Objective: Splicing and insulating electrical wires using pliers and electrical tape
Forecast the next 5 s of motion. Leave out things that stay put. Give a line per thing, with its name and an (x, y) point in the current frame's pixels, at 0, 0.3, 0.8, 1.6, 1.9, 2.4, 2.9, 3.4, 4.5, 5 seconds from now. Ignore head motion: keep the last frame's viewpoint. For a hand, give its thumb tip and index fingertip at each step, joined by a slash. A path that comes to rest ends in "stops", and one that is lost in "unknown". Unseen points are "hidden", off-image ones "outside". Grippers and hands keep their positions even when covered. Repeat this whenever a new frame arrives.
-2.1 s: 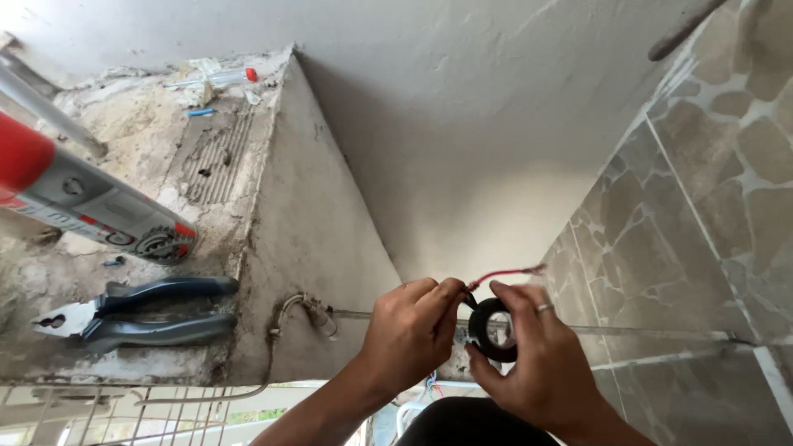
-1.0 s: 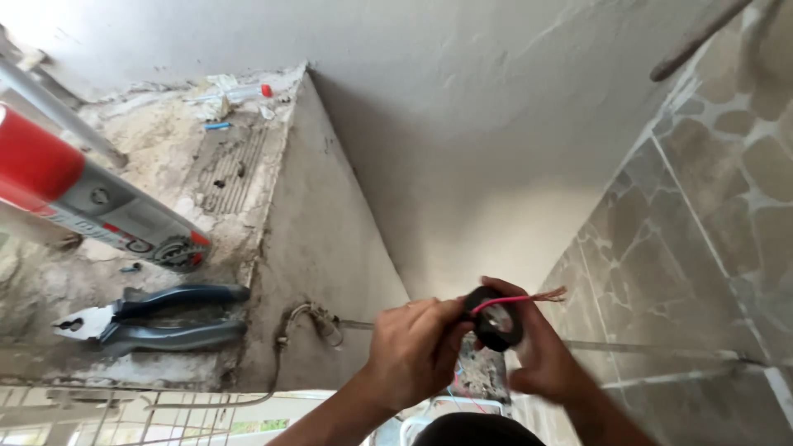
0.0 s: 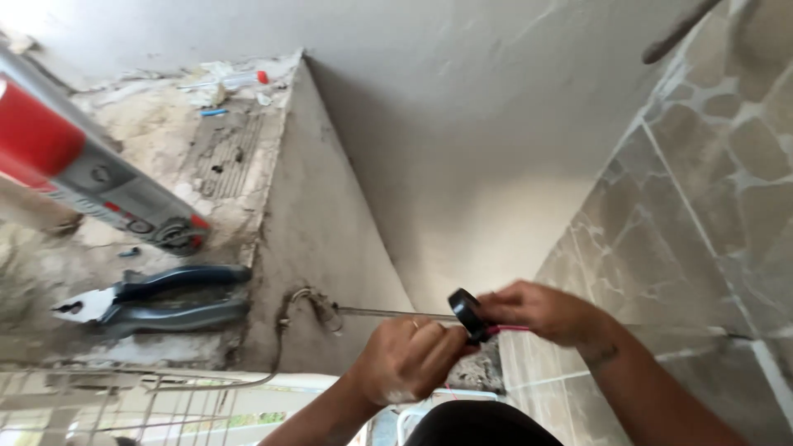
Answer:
black electrical tape roll: (468, 313) (484, 327) (511, 335) (514, 339) (493, 299) (489, 308) (506, 315) (482, 292) (502, 370) (585, 389)
red spliced wire with stripped end: (478, 334) (464, 294) (483, 303) (498, 306) (470, 282) (462, 284) (503, 332) (468, 305) (474, 301) (494, 257)
left hand: (477, 339)/(455, 335) (460, 303)/(460, 292) (475, 311)/(470, 313) (475, 315)/(493, 299) (470, 301)/(470, 288) (467, 288)/(464, 291) (500, 333)/(490, 333) (471, 313)/(464, 292) (477, 295)/(473, 323) (497, 239)/(504, 261)
right hand: (482, 314)/(461, 324) (483, 362)/(486, 349) (503, 347)/(513, 336) (481, 325)/(483, 328) (524, 358)/(464, 281) (483, 319)/(503, 319) (481, 293)/(496, 287) (495, 317)/(470, 266) (482, 377)/(483, 342) (541, 400)/(541, 373)

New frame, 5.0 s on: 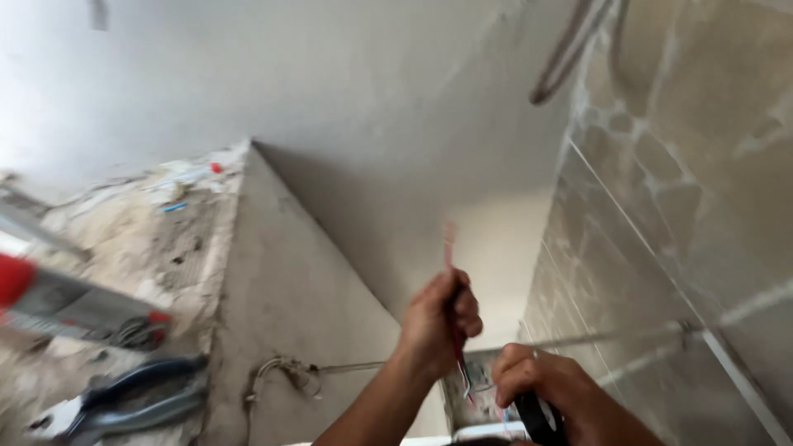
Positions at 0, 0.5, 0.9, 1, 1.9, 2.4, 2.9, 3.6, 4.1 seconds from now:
black electrical tape roll: (539, 416) (497, 371) (499, 377) (504, 372) (516, 379) (519, 391) (530, 415) (553, 416) (556, 424)
red spliced wire with stripped end: (451, 295) (449, 280) (441, 286) (447, 277) (469, 310) (494, 335) (494, 338) (521, 356) (538, 383)
left hand: (450, 278)/(461, 297) (448, 265)/(478, 281) (453, 320)/(477, 294) (473, 337)/(476, 313) (498, 383)/(481, 355) (499, 395)/(493, 377) (489, 393)/(494, 376) (512, 417)/(497, 397) (511, 411)/(505, 407)
right hand: (499, 438)/(498, 408) (469, 369)/(475, 375) (472, 377)/(470, 375) (481, 366)/(475, 360) (485, 418)/(517, 299) (494, 432)/(514, 318) (514, 444)/(509, 339) (540, 430)/(542, 395) (549, 434)/(536, 410)

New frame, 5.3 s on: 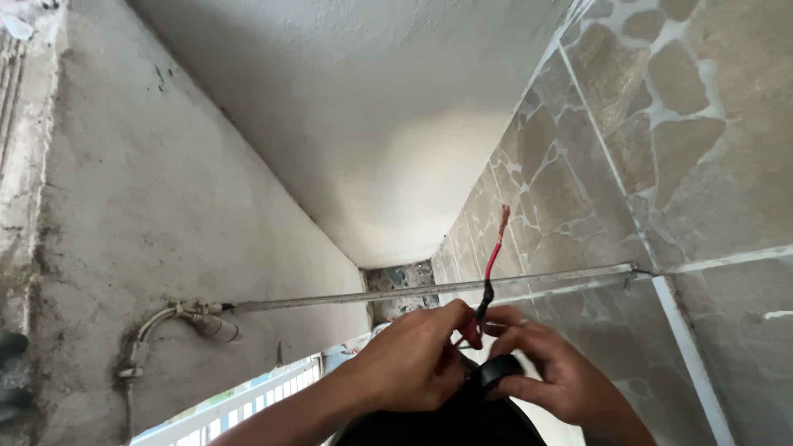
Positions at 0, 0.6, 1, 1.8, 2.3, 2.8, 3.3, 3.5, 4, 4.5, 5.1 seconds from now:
black electrical tape roll: (497, 375) (502, 355) (502, 362) (520, 375) (528, 388) (524, 335) (500, 357) (494, 350) (488, 344) (472, 310) (456, 355)
red spliced wire with stripped end: (486, 299) (468, 293) (491, 309) (501, 331) (514, 346) (491, 348) (544, 384) (521, 349) (498, 316) (500, 307) (456, 296)
left hand: (451, 364)/(468, 338) (450, 332)/(440, 342) (467, 341)/(451, 344) (473, 355)/(470, 352) (490, 370)/(491, 356) (478, 360)/(486, 357) (510, 385)/(522, 379) (484, 362)/(489, 346) (469, 336)/(465, 329) (469, 324)/(463, 315) (447, 327)/(438, 329)
right hand: (497, 385)/(491, 367) (500, 364)/(506, 352) (494, 350)/(521, 351) (514, 362)/(536, 365) (521, 378)/(528, 358) (515, 318)/(520, 294) (453, 316)/(452, 296) (568, 327)/(567, 320) (476, 364)/(484, 348) (454, 363)/(494, 337) (485, 353)/(478, 346)

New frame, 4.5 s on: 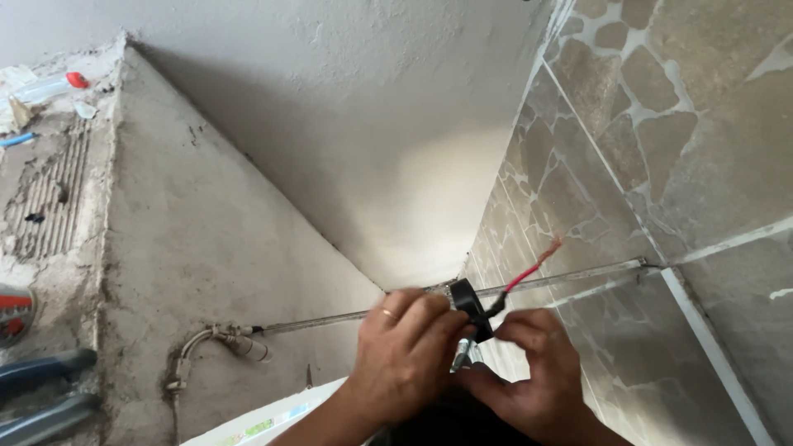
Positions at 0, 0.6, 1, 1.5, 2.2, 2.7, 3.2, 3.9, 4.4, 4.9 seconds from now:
black electrical tape roll: (471, 310) (463, 355) (479, 380) (504, 385) (502, 351) (487, 333) (495, 370) (497, 348) (490, 351) (472, 329)
red spliced wire with stripped end: (497, 305) (461, 300) (472, 309) (464, 329) (465, 382) (439, 331) (442, 332) (470, 311) (483, 308) (469, 356)
left hand: (469, 322)/(464, 315) (453, 329)/(444, 331) (461, 338)/(461, 338) (472, 349)/(481, 336) (490, 391)/(495, 372) (451, 326)/(450, 323) (458, 332)/(461, 328) (479, 380)/(496, 335) (482, 374)/(493, 357) (476, 377)/(452, 374)
right hand: (466, 365)/(499, 336) (496, 354)/(488, 348) (482, 370)/(472, 344) (492, 374)/(494, 342) (472, 361)/(477, 393) (469, 364)/(487, 357) (508, 378)/(491, 364) (518, 370)/(492, 340) (479, 347)/(497, 339) (450, 320)/(453, 301)

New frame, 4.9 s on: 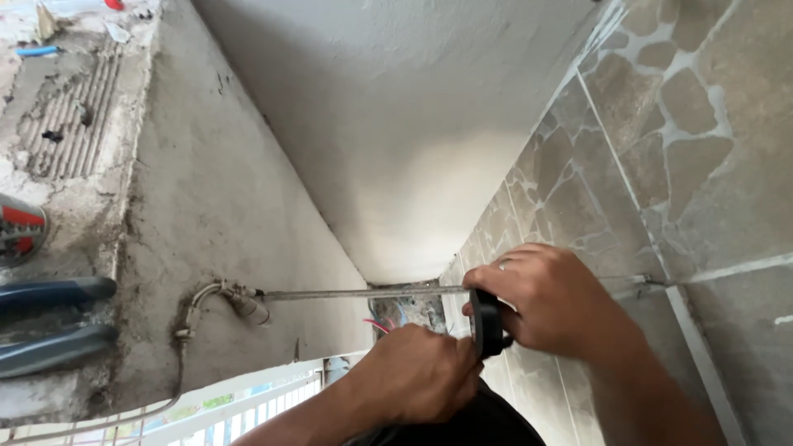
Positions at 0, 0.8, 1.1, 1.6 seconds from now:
black electrical tape roll: (487, 322) (477, 361) (481, 381) (463, 355)
red spliced wire with stripped end: (475, 349) (465, 326) (474, 333) (456, 326)
left hand: (480, 370)/(455, 365) (443, 341)/(425, 357) (451, 349)/(465, 333) (448, 353)/(443, 347)
right hand: (467, 310)/(470, 293) (478, 394)/(482, 384) (469, 409)/(482, 396) (447, 373)/(440, 340)

